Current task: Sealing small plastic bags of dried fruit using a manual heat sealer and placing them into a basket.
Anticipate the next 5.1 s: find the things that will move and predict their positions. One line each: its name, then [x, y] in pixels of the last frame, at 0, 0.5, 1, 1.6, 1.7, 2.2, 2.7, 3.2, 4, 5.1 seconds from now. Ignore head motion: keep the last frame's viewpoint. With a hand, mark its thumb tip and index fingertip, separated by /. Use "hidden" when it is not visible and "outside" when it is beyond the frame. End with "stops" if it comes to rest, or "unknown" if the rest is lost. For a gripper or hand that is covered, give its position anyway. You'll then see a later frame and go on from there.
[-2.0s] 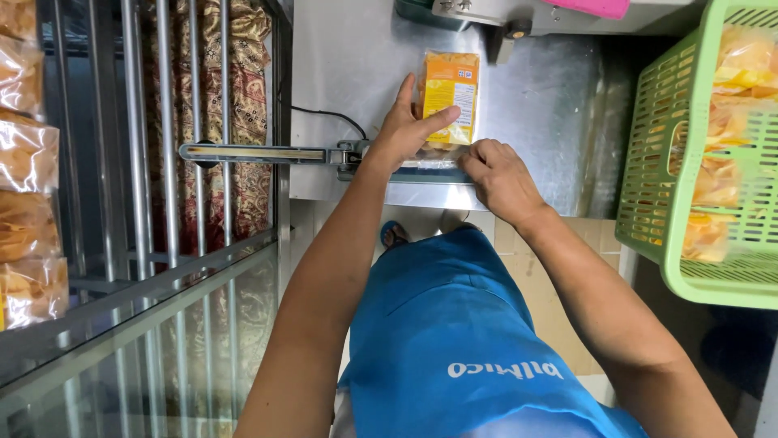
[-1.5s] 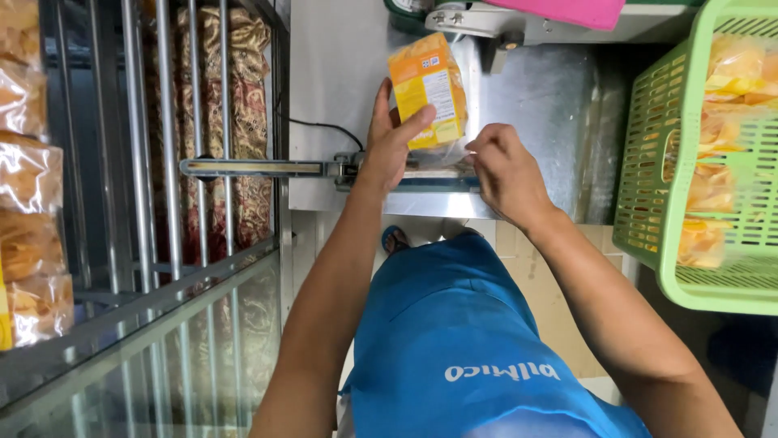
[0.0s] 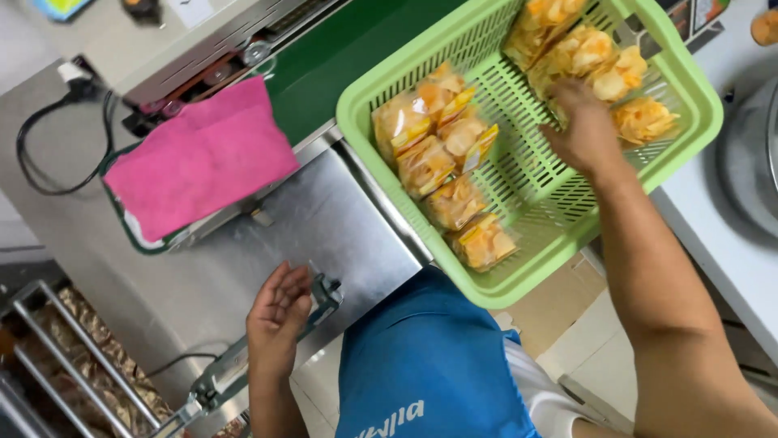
clear bag of dried fruit with yellow label: [641, 122] [626, 133] [197, 58] [113, 142] [105, 128] [129, 136] [138, 131] [141, 160] [124, 146] [97, 167]
left hand: [306, 299]/[287, 264] [316, 248]/[299, 210] [217, 173]/[133, 106] [222, 170]/[73, 121] [217, 159]/[48, 115] [228, 166]/[102, 122] [228, 166]/[104, 125] [233, 178]/[114, 124] [192, 178]/[131, 153] [160, 180]/[160, 181]
right hand: [544, 126]/[549, 88] [675, 119]/[678, 122] [282, 55]/[280, 59] [194, 189]/[158, 122] [196, 175]/[162, 88] [206, 190]/[163, 99] [198, 184]/[161, 112] [177, 105]/[120, 58] [205, 149]/[191, 112] [180, 160]/[179, 159]

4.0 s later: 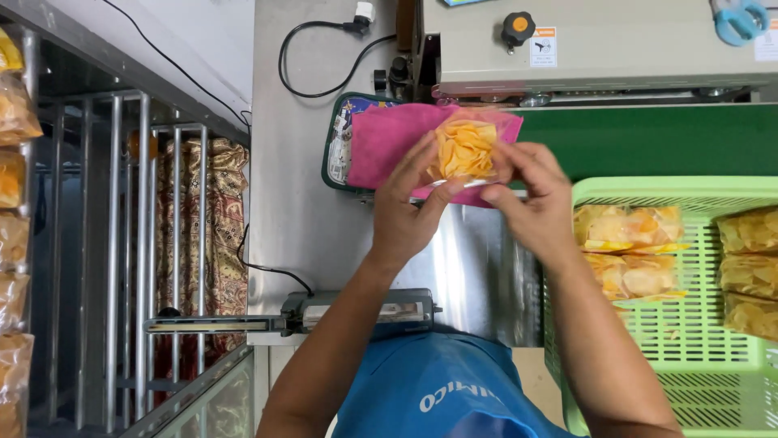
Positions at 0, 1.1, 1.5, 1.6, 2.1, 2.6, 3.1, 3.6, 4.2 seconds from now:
clear bag of dried fruit with yellow label: [467, 148] [453, 160] [455, 161] [458, 163] [472, 160] [470, 155] [476, 155] [486, 177] [413, 288]
left hand: [459, 184]/[436, 139] [457, 182]/[450, 179] [458, 168]/[453, 160] [463, 168]/[457, 159] [473, 160]/[467, 153] [459, 142]/[459, 138] [465, 141]/[460, 134] [464, 154]/[460, 151] [406, 247]/[405, 246]
right hand: [490, 173]/[503, 140] [479, 176]/[476, 174] [459, 179]/[470, 158] [459, 177]/[468, 160] [473, 160]/[489, 123] [483, 138]/[480, 130] [495, 132]/[489, 130] [500, 150]/[497, 152] [431, 246]/[429, 246]

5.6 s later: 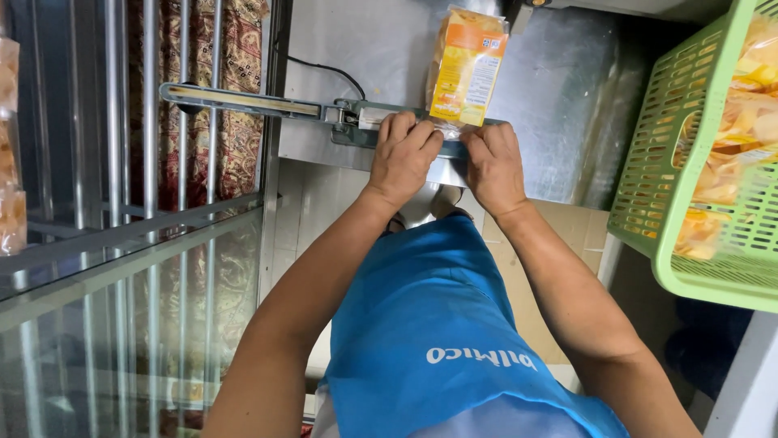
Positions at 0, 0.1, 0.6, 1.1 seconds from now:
left hand: [439, 140]/[439, 136] [438, 141]/[440, 136] [442, 163]/[447, 137] [446, 175]/[454, 136]

